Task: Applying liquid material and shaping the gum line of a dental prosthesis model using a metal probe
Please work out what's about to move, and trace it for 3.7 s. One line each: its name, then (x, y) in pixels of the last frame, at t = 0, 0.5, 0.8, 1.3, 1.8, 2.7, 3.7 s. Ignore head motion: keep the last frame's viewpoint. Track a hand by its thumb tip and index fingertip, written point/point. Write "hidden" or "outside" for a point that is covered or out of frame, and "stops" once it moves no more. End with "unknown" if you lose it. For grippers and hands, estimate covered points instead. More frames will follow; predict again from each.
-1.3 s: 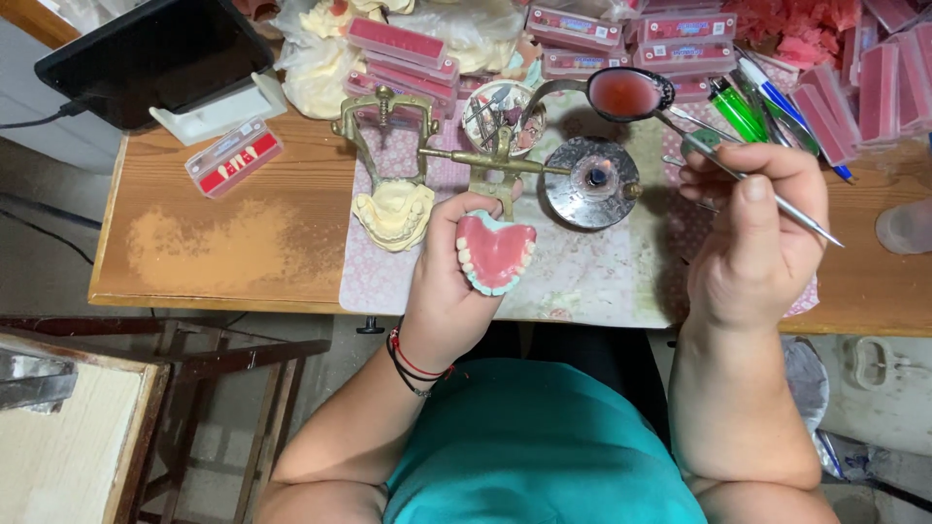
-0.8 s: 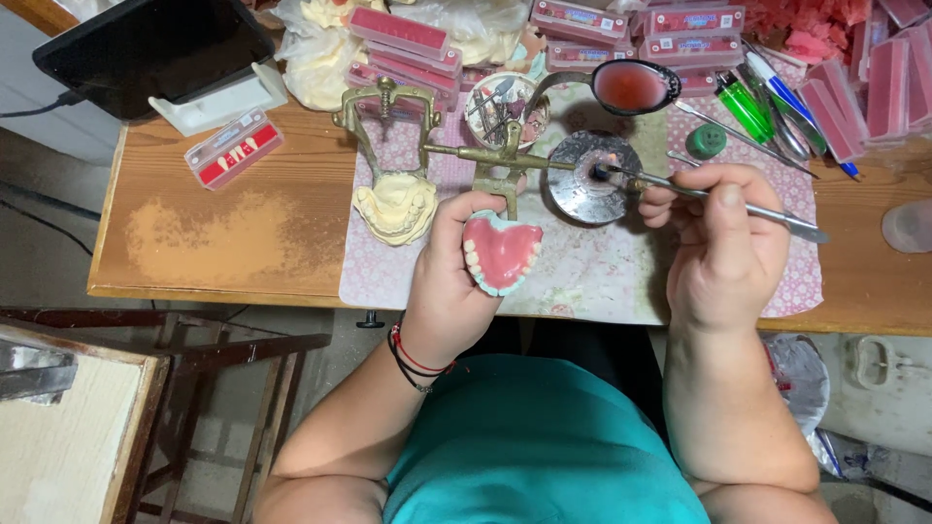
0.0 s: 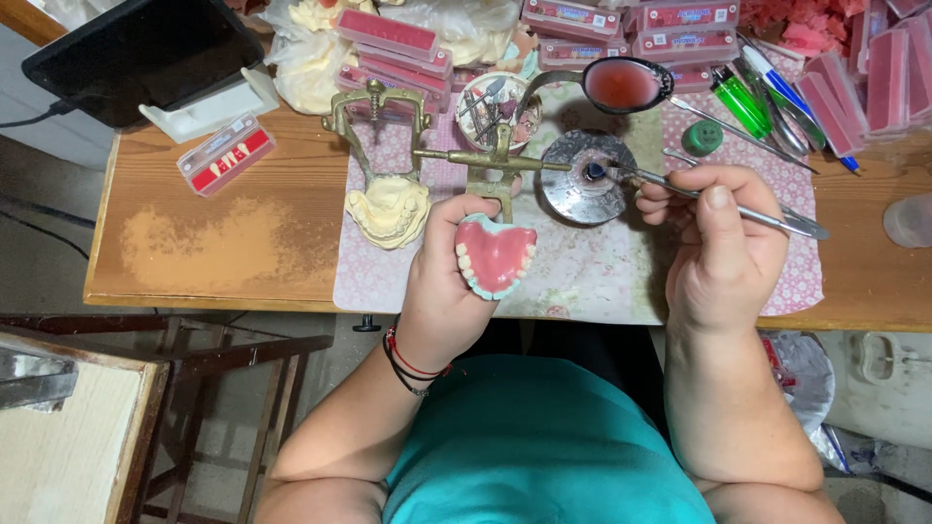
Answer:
metal wax probe: (711, 201) (708, 201) (706, 200) (708, 202) (643, 297) (628, 310) (623, 309)
right hand: (711, 183)/(686, 180) (708, 185)/(685, 180) (709, 184)/(684, 181) (708, 188)/(686, 183) (666, 316)/(629, 289) (629, 322)/(599, 300) (621, 320)/(592, 295)

